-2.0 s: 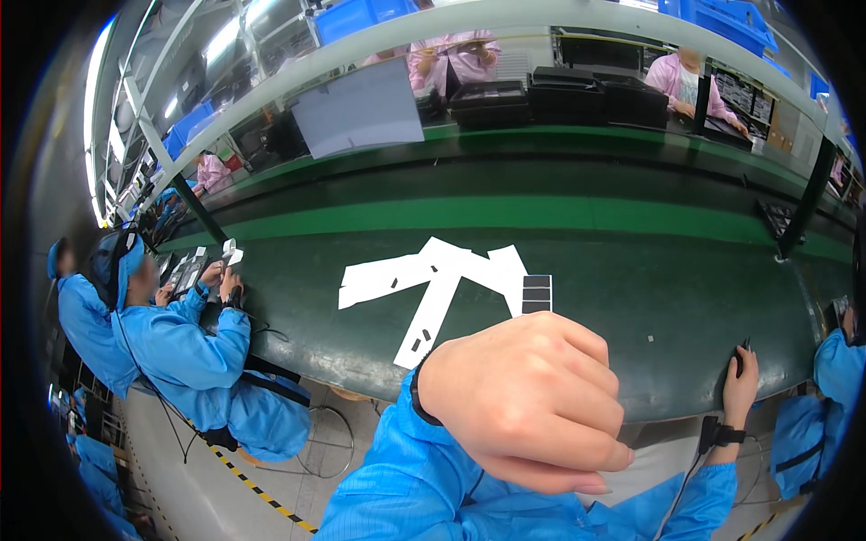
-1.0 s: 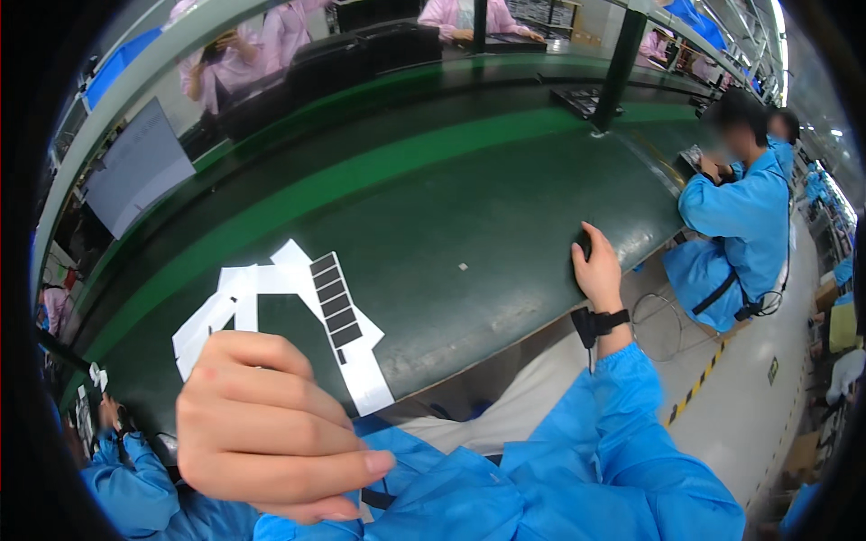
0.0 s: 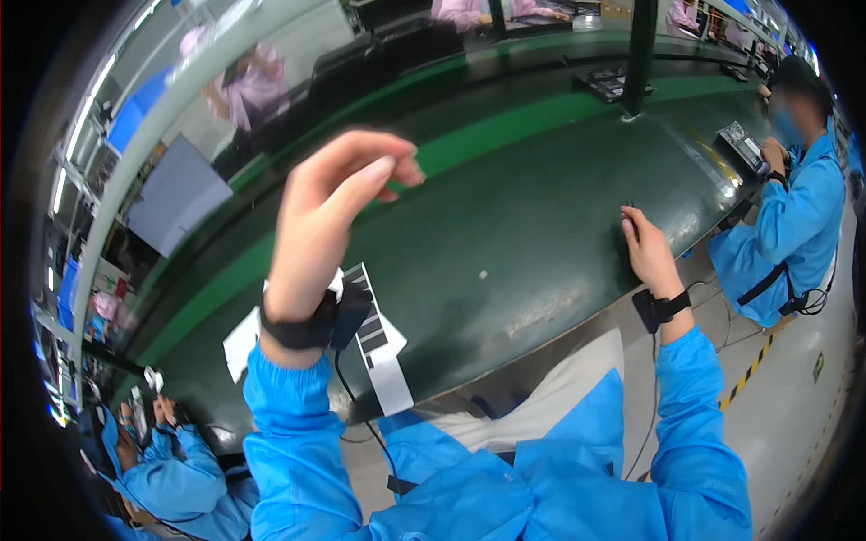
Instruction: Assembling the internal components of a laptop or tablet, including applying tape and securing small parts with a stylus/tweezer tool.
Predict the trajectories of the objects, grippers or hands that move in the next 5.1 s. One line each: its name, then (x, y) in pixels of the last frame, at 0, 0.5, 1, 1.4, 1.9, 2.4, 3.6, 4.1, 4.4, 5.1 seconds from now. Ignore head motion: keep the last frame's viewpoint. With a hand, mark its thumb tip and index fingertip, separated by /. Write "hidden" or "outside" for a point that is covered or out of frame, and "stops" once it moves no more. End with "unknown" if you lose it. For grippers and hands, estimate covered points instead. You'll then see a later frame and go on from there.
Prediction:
open tablet chassis with battery: (609, 85) (609, 85) (609, 85) (618, 87) (563, 62) (536, 224) (508, 296) stops
black tweezers: (632, 225) (639, 201) (638, 202) (642, 203) (635, 200) (639, 210) (418, 350) (411, 348) (412, 354) (562, 219)
small black adhesive pad: (369, 361) (369, 361) (369, 361) (369, 361) (369, 361) (369, 361) (369, 361) (369, 361) (374, 377) (515, 248)
left hand: (382, 166)/(405, 156) (542, 85)/(537, 91) (547, 78)/(546, 85) (570, 78)/(577, 87) (486, 43)/(491, 56) (422, 200)/(443, 206) (392, 388)/(366, 354) unknown
right hand: (626, 224)/(627, 211) (632, 213)/(635, 196) (633, 215)/(636, 197) (636, 214)/(639, 199) (632, 211)/(634, 196) (635, 200)/(622, 196) (401, 352)/(404, 353) (396, 351)/(398, 351) (398, 356)/(390, 346) (560, 212)/(545, 208)

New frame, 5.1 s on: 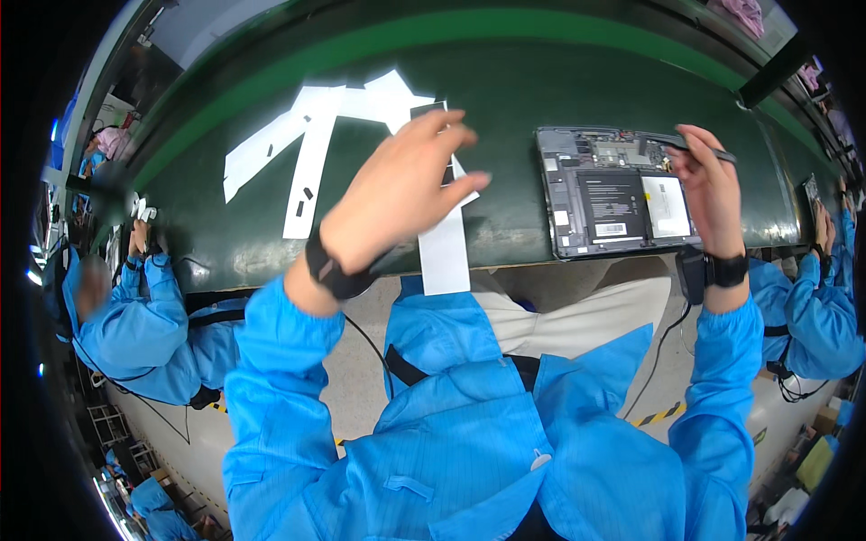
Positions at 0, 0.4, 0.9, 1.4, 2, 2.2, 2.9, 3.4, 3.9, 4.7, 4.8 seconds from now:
black tweezers: (691, 146) (633, 131) (632, 131) (626, 131) (623, 131) (619, 132) (712, 189) (536, 258) (498, 232) stops
white strip with black tape rectangles: (440, 203) (440, 203) (440, 203) (440, 203) (440, 203) (440, 203) (440, 203) (432, 224) (430, 242) stops
small black adhesive pad: (643, 145) (584, 138) (583, 145) hidden hidden hidden hidden hidden hidden hidden hidden
left hand: (477, 181)/(468, 139) (581, 133)/(566, 114) (587, 140)/(572, 127) (587, 153)/(573, 132) (586, 155)/(574, 134) (588, 152)/(574, 137) (589, 154)/(574, 133) (428, 263)/(422, 212) (453, 260)/(447, 217) (452, 257)/(447, 217) (448, 255)/(445, 217)
right hand: (694, 139)/(678, 126) (633, 124)/(619, 120) (632, 123)/(619, 120) (628, 124)/(618, 122) (621, 126)/(612, 125) (620, 125)/(611, 126) (717, 181)/(702, 174) (518, 253)/(513, 248) (480, 232)/(481, 227) (480, 233)/(483, 236) (480, 233)/(483, 235)

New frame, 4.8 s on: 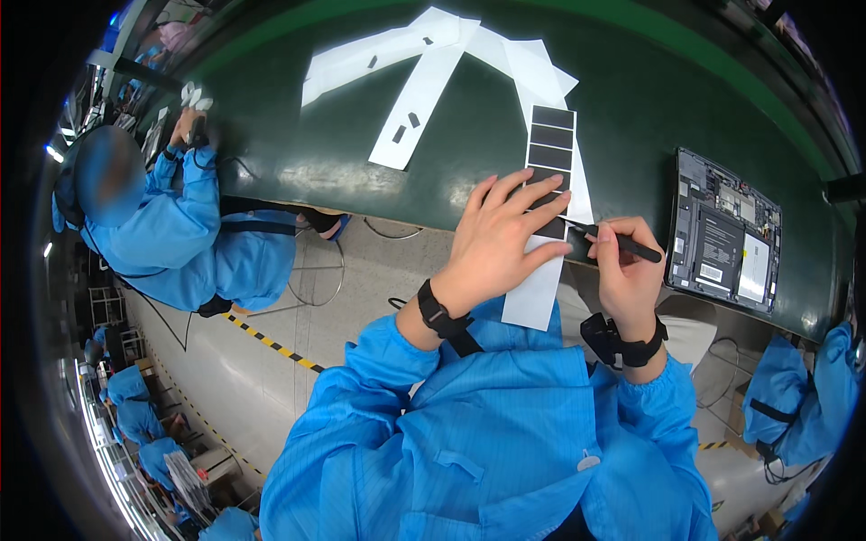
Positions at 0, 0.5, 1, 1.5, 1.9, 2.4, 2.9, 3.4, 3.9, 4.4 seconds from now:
black tweezers: (616, 241) (613, 248) (751, 296) (801, 237) (787, 218) (789, 220) stops
white strip with black tape rectangles: (545, 220) (544, 226) (551, 215) (625, 264) stops
black tape rectangle: (549, 229) (551, 232) (722, 260) (781, 223) (770, 213) (770, 213) (765, 213) stops
left hand: (556, 238)/(565, 198) (546, 219)/(559, 194) (543, 225)/(556, 175) (780, 197)/(766, 186) (761, 214)/(747, 198) (758, 216)/(748, 205) stops
right hand: (599, 229)/(599, 232) (598, 237)/(600, 239) (757, 289)/(751, 291) (804, 233)/(796, 227) (791, 214)/(783, 211) (791, 215)/(783, 213) stops

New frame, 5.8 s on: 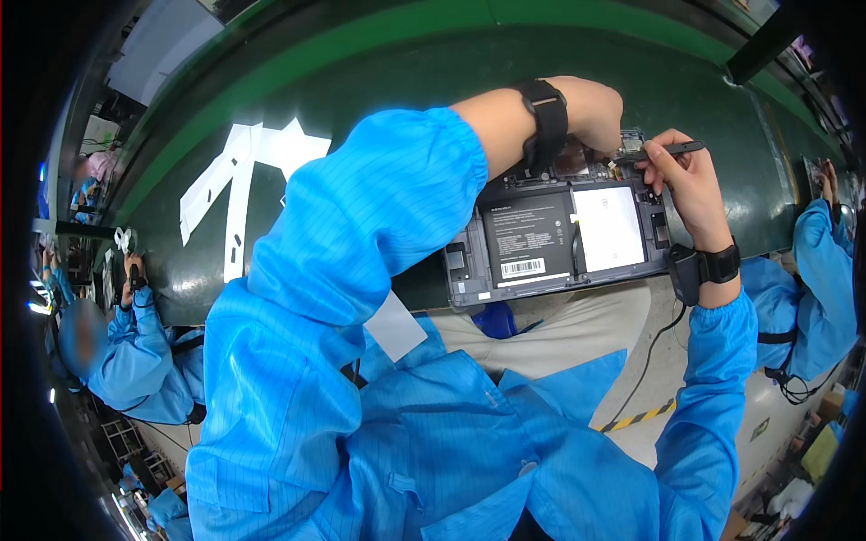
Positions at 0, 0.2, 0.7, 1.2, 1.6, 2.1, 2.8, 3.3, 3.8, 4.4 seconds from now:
black tweezers: (660, 151) (659, 151) (657, 152) (656, 150) (655, 151) (657, 155) (703, 180) (703, 200) (711, 200) (718, 205)
white strip with black tape rectangles: (383, 311) (383, 311) (383, 311) (383, 311) (383, 311) (383, 311) (383, 311) (318, 280) (329, 264) (371, 291)
left hand: (602, 156)/(584, 154) (606, 154)/(588, 154) (605, 154)/(587, 145) (603, 139)/(561, 128) (594, 160)/(550, 135) (599, 154)/(552, 139) (573, 162)/(542, 128) (328, 305)/(297, 251) (339, 272)/(313, 223) (369, 292)/(360, 237)
right hand: (650, 144)/(644, 152) (649, 144)/(643, 152) (648, 144)/(642, 152) (645, 144)/(640, 151) (643, 145)/(640, 153) (641, 150)/(639, 156) (702, 168)/(691, 170) (711, 190)/(697, 192) (719, 189)/(706, 190) (728, 197)/(715, 193)

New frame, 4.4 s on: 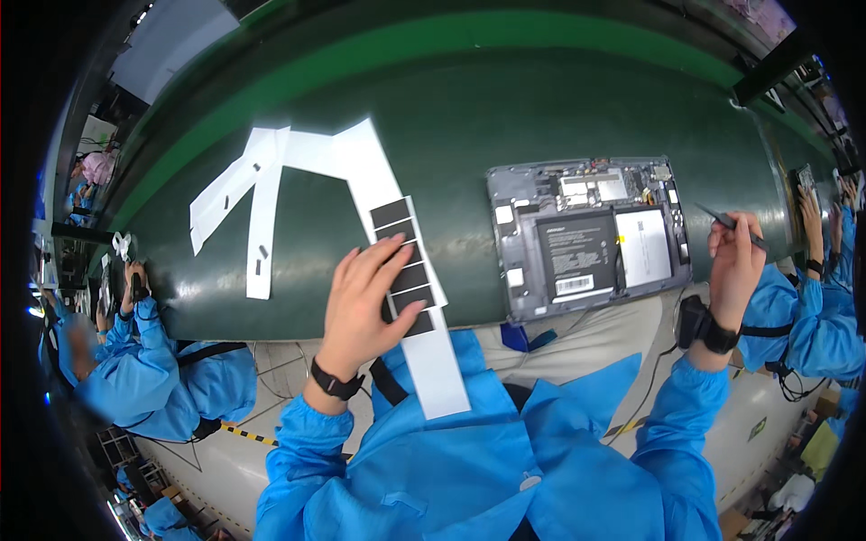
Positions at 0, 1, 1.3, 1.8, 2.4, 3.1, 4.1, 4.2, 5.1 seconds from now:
black tweezers: (732, 226) (471, 323) (474, 320) (493, 316) (489, 308) (488, 310) (490, 311) (496, 309) (690, 251)
white strip with black tape rectangles: (415, 304) (405, 299) (413, 293) (425, 295) (415, 297) (412, 302) (404, 304) (402, 298) (430, 324)
black tape rectangle: (418, 323) (418, 323) (418, 323) (418, 323) (418, 323) (418, 323) (406, 310) (403, 312) (646, 215)
left hand: (415, 305)/(409, 250) (406, 297)/(408, 248) (411, 319)/(413, 274) (423, 318)/(427, 270) (421, 321)/(420, 274) (417, 302)/(416, 268) (417, 294)/(418, 251) (418, 290)/(417, 247) (626, 184)/(620, 216)
right hand: (741, 220)/(729, 215) (457, 324)/(460, 311) (458, 320)/(464, 307) (479, 316)/(480, 305) (469, 307)/(472, 298) (472, 307)/(474, 301) (475, 307)/(476, 305) (480, 304)/(481, 300) (686, 233)/(677, 232)

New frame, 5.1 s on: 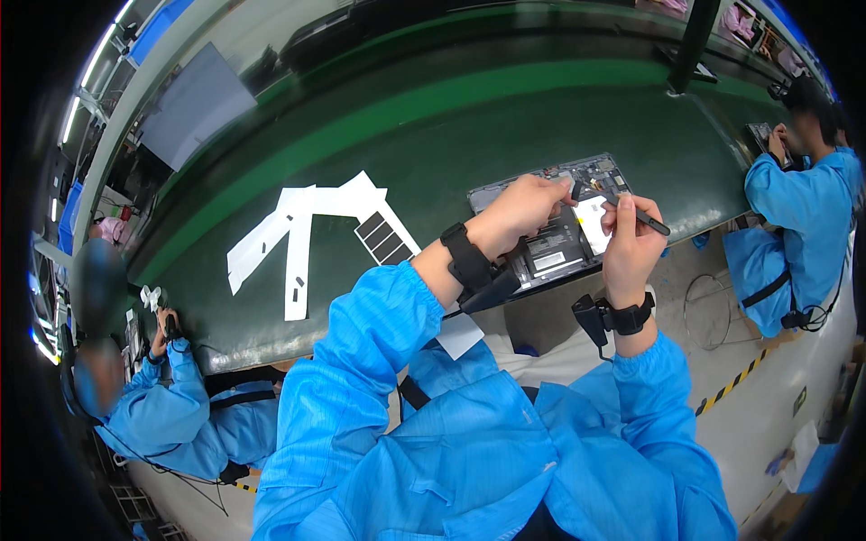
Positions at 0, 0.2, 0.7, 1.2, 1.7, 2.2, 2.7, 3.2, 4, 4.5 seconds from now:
black tweezers: (632, 211) (636, 208) (633, 206) (602, 182) (592, 183) (589, 185) (589, 181) (602, 183) (665, 200) (663, 203)
black tape rectangle: (579, 189) (587, 188) (580, 188) (562, 173) (561, 177) (558, 178) (555, 177) hidden hidden hidden
left hand: (568, 179)/(574, 207) (575, 185)/(578, 209) (571, 176)/(574, 195) (563, 164)/(549, 170) (555, 174)/(539, 169) (554, 173)/(539, 170) (556, 172)/(536, 170) (562, 177)/(523, 169) (564, 172)/(545, 173) (562, 177)/(539, 174)
right hand: (623, 197)/(617, 201) (627, 193)/(622, 196) (617, 188)/(613, 193) (592, 172)/(588, 176) (583, 176)/(582, 179) (581, 177)/(581, 179) (580, 175)/(579, 179) (594, 173)/(589, 177) (664, 189)/(657, 189) (665, 189)/(654, 193)

